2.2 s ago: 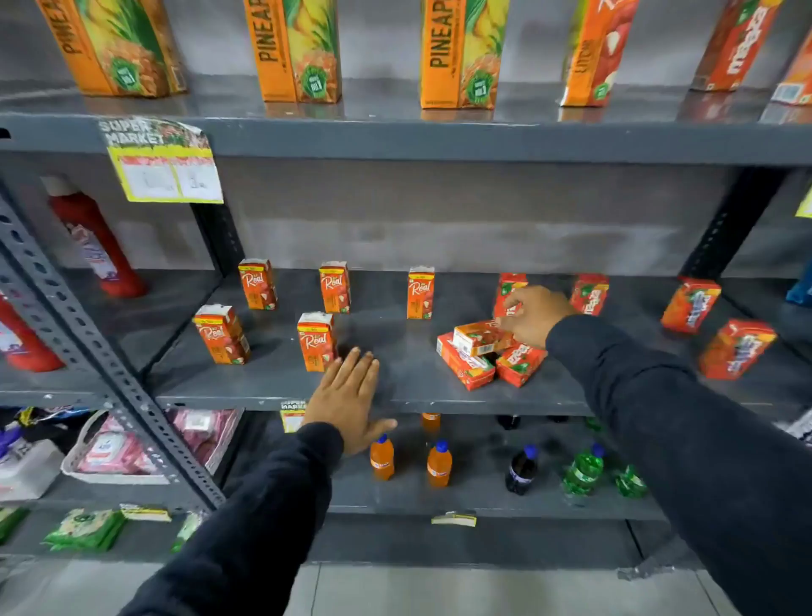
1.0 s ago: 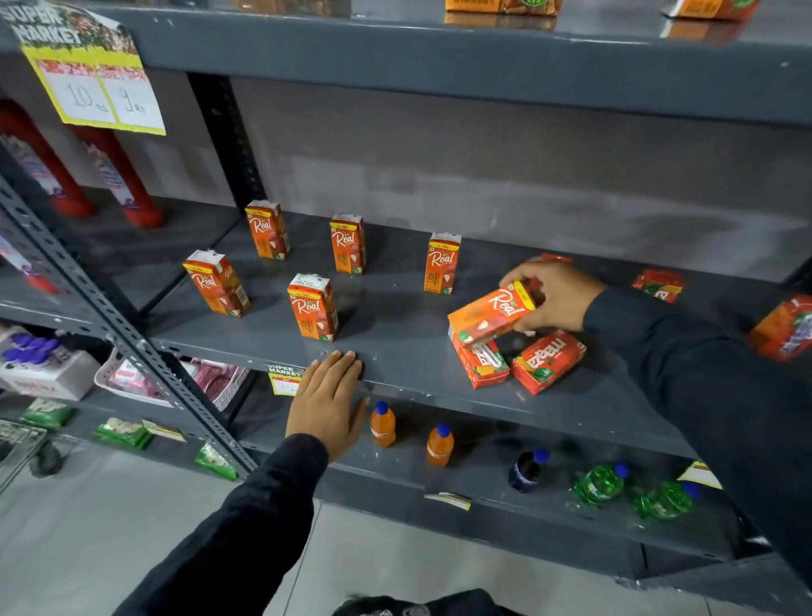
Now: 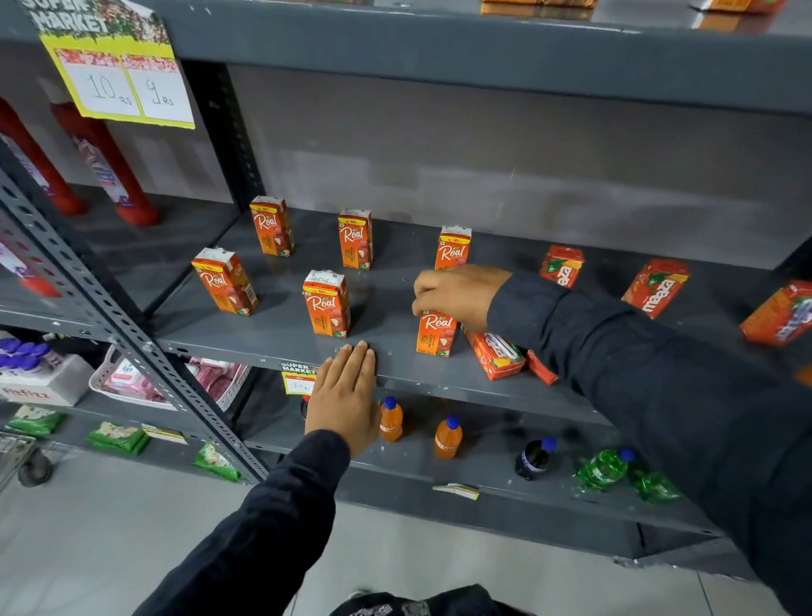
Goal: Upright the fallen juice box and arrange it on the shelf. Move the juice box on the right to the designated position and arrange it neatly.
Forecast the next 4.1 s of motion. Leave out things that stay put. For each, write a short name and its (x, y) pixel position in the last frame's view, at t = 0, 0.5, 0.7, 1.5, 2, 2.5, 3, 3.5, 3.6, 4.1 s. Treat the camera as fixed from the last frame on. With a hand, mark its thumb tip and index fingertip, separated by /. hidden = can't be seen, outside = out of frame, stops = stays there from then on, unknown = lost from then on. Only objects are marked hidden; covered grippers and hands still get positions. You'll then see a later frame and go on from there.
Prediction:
red Maaza juice box: (542, 368) (542, 368) (542, 368) (566, 358) (614, 321) (606, 321) (665, 320) (701, 347) (705, 349) (705, 354)
left hand: (374, 404)/(368, 353) (376, 404)/(368, 353) (376, 404)/(367, 353) (389, 399)/(370, 354) (390, 400)/(368, 353) (393, 402)/(369, 352) (398, 404)/(375, 363) (398, 410)/(375, 371) stops
right hand: (469, 319)/(414, 303) (521, 315)/(507, 284) (552, 328)/(537, 298) (582, 360)/(539, 330) (569, 313)/(600, 295) (612, 295)/(604, 297) (666, 302)/(663, 285) (711, 340)/(701, 309) (714, 343)/(704, 310) (717, 355)/(712, 311)

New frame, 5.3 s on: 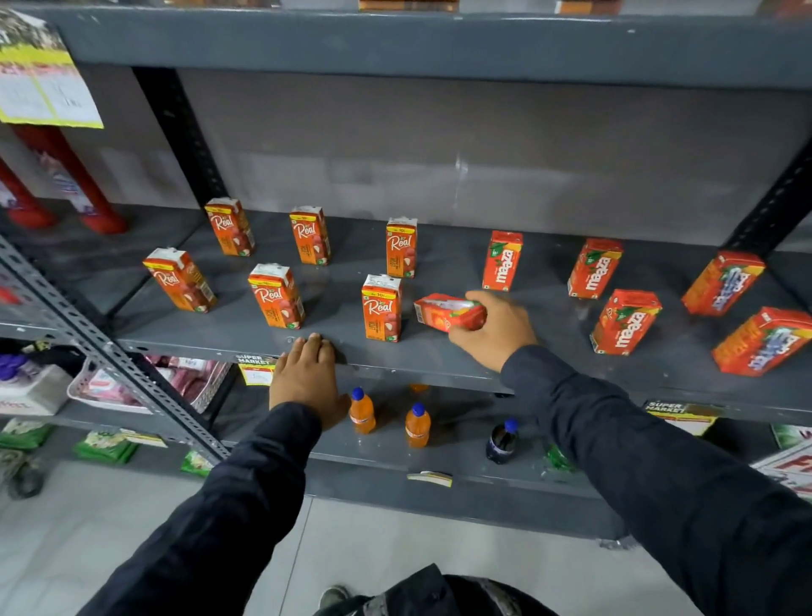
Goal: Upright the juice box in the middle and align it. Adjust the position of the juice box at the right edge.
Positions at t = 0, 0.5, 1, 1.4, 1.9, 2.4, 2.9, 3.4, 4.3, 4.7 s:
red Maaza juice box: (449, 312) (477, 314) (473, 319) (469, 322) (522, 302) (516, 311) stops
left hand: (350, 394)/(326, 338) (350, 396)/(326, 339) (351, 396)/(326, 340) (351, 397)/(327, 339) (354, 397)/(332, 343) (352, 397)/(327, 341) (351, 399)/(325, 341) (442, 415)/(434, 374) (763, 402)/(783, 369) (744, 395)/(769, 364)
right hand: (453, 326)/(464, 298) (467, 293)/(475, 289) (485, 311)/(467, 277) (478, 307)/(476, 288) (532, 294)/(525, 264) (520, 333)/(523, 277) (514, 334)/(516, 304) (591, 376)/(600, 341) (772, 399)/(747, 358) (776, 397)/(748, 356)

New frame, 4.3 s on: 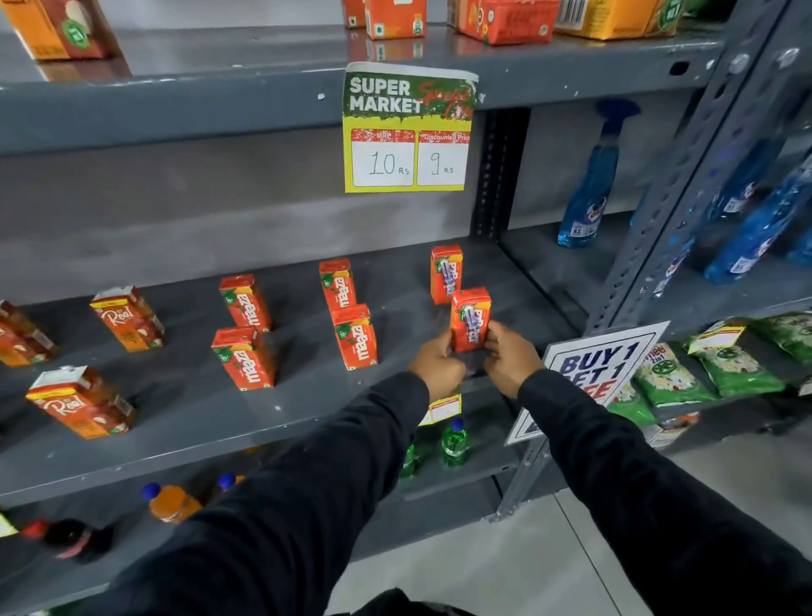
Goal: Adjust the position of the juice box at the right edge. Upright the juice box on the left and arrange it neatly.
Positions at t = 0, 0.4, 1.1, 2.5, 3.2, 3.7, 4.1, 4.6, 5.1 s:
left hand: (462, 377)/(479, 340) (458, 373)/(476, 338) (456, 375)/(466, 346) (226, 399)/(190, 375) (226, 416)/(237, 375) (52, 505)/(32, 456) (50, 472)/(80, 405) (57, 468)/(82, 408) outside
right hand: (490, 365)/(468, 335) (495, 362)/(473, 332) (451, 294)/(450, 266) (305, 403)/(286, 362) (266, 414)/(245, 372) (181, 456)/(151, 421) (118, 446)/(112, 399) (117, 447)/(75, 405) (78, 479)/(46, 453)

